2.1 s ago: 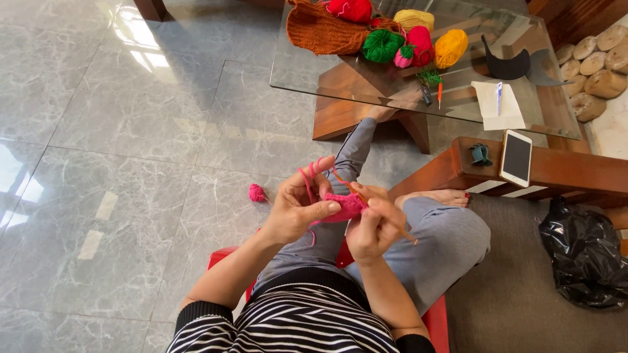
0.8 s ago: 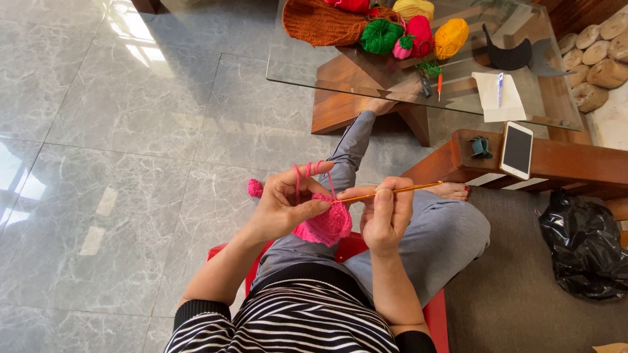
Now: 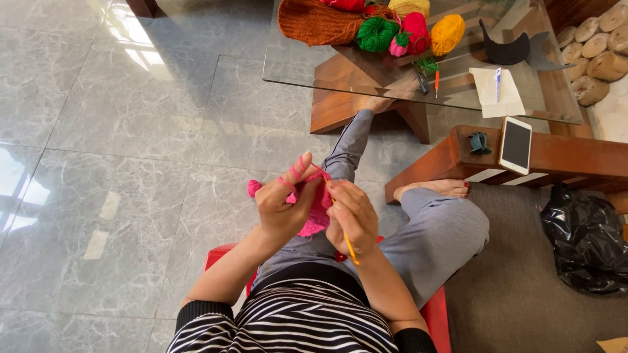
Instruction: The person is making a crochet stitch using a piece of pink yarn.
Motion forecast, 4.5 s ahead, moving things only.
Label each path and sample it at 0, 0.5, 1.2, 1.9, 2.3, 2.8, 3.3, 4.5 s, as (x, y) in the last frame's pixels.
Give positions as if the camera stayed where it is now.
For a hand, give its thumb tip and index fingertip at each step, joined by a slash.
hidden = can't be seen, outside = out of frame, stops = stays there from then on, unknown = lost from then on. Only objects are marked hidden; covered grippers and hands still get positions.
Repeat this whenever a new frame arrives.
pink crochet piece: (317, 209) (314, 216) (320, 227) (334, 233) (323, 226) (308, 228) (315, 218) (313, 222)
orange-gold crochet hook: (342, 225) (338, 211) (368, 192) (354, 200) (352, 210) (348, 203) (375, 215) (353, 206)
left hand: (318, 176)/(310, 153) (316, 191)/(314, 152) (323, 198)/(320, 172) (325, 198)/(310, 135) (328, 203)/(278, 135) (319, 200)/(283, 130) (320, 197)/(295, 134) (324, 205)/(298, 142)
right hand: (329, 212)/(329, 206) (330, 209)/(331, 205) (371, 191)/(368, 190) (360, 196)/(356, 197) (349, 206)/(346, 202) (344, 202)/(341, 198) (369, 210)/(369, 213) (351, 207)/(350, 202)

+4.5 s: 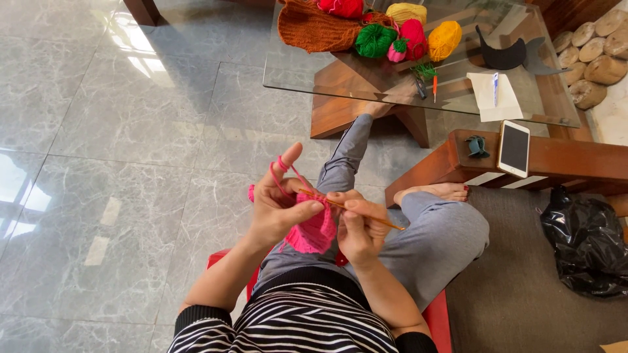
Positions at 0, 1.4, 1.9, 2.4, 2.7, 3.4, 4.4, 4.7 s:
pink crochet piece: (313, 226) (289, 249) (326, 212) (328, 216) (322, 223) (320, 231) (322, 234) (316, 225)
orange-gold crochet hook: (352, 210) (376, 226) (348, 196) (362, 196) (349, 213) (371, 195) (376, 222) (345, 220)
left hand: (324, 209)/(297, 147) (310, 238)/(341, 190) (328, 199)/(299, 161) (335, 206)/(307, 153) (332, 207)/(302, 151) (325, 223)/(319, 156) (325, 211)/(322, 166) (326, 196)/(313, 154)
right hand: (350, 211)/(349, 206) (371, 229)/(368, 226) (355, 197)/(351, 197) (361, 196)/(360, 197) (341, 208)/(343, 210) (380, 196)/(371, 196) (360, 220)/(352, 212) (331, 210)/(337, 209)

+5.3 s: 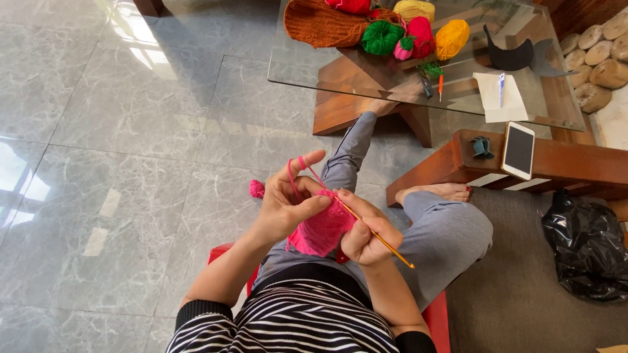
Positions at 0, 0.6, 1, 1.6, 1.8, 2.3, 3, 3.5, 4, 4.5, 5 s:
pink crochet piece: (321, 227) (325, 231) (348, 230) (345, 239) (334, 233) (318, 230) (312, 221) (318, 238) (322, 228) (311, 226) (294, 237)
orange-gold crochet hook: (373, 231) (358, 198) (386, 196) (384, 201) (367, 197) (340, 209) (379, 219) (372, 199) (347, 215) (363, 221) (378, 226)
left hand: (329, 204)/(319, 149) (331, 203)/(325, 170) (320, 202)/(309, 211) (290, 204)/(299, 224) (339, 242)/(308, 140) (331, 202)/(293, 143) (318, 205)/(312, 158) (321, 216)/(327, 167) (333, 205)/(315, 156) (323, 200)/(304, 147) (310, 215)/(326, 180)
right hand: (359, 223)/(361, 223) (362, 196)/(362, 197) (401, 192)/(399, 191) (393, 199)/(387, 201) (364, 198)/(362, 200) (331, 206)/(330, 208) (368, 213)/(371, 212) (368, 200)/(367, 199) (338, 210)/(336, 212) (355, 219)/(353, 213) (369, 227)/(366, 223)

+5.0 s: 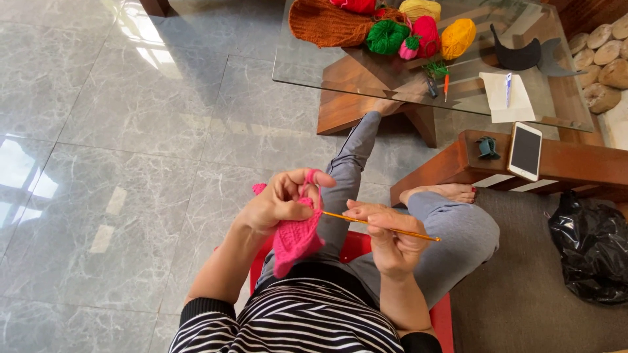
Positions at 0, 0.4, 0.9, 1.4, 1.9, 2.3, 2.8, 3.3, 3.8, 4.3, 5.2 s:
pink crochet piece: (296, 235) (291, 247) (329, 213) (350, 244) (338, 242) (333, 233) (320, 221) (323, 235) (325, 236) (319, 224) (316, 223)
orange-gold crochet hook: (381, 226) (376, 214) (356, 201) (379, 214) (366, 202) (371, 196) (348, 215) (385, 193) (391, 213) (348, 228) (341, 216)
small pink yarn ball: (259, 188) (259, 188) (259, 188) (265, 189) (271, 189) stops
left hand: (313, 214)/(329, 179) (311, 230)/(334, 207) (336, 198)/(323, 162) (324, 200)/(300, 202) (324, 192)/(307, 201) (343, 220)/(336, 160) (327, 200)/(317, 161) (335, 221)/(338, 186) (336, 216)/(342, 188) (330, 194)/(326, 163) (327, 199)/(329, 161)
right hand: (372, 226)/(369, 222) (378, 214)/(373, 212) (352, 201)/(350, 201) (387, 205)/(382, 207) (372, 195)/(369, 198) (379, 193)/(374, 194) (342, 210)/(340, 209) (391, 193)/(381, 193) (383, 212)/(379, 210) (333, 218)/(336, 212) (329, 213)/(330, 207)

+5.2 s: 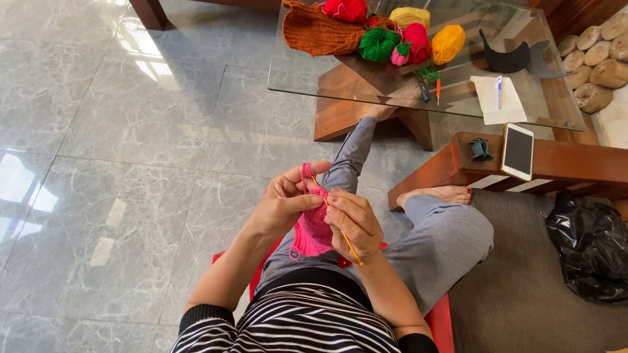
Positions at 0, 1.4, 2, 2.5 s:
orange-gold crochet hook: (337, 219) (344, 215) (360, 215) (376, 222)
left hand: (324, 203)/(324, 165) (328, 205)/(304, 149) (321, 217)/(295, 144) (322, 216)/(316, 154)
right hand: (325, 215)/(326, 210) (329, 210)/(331, 204) (355, 217)/(351, 213) (369, 216)/(367, 216)

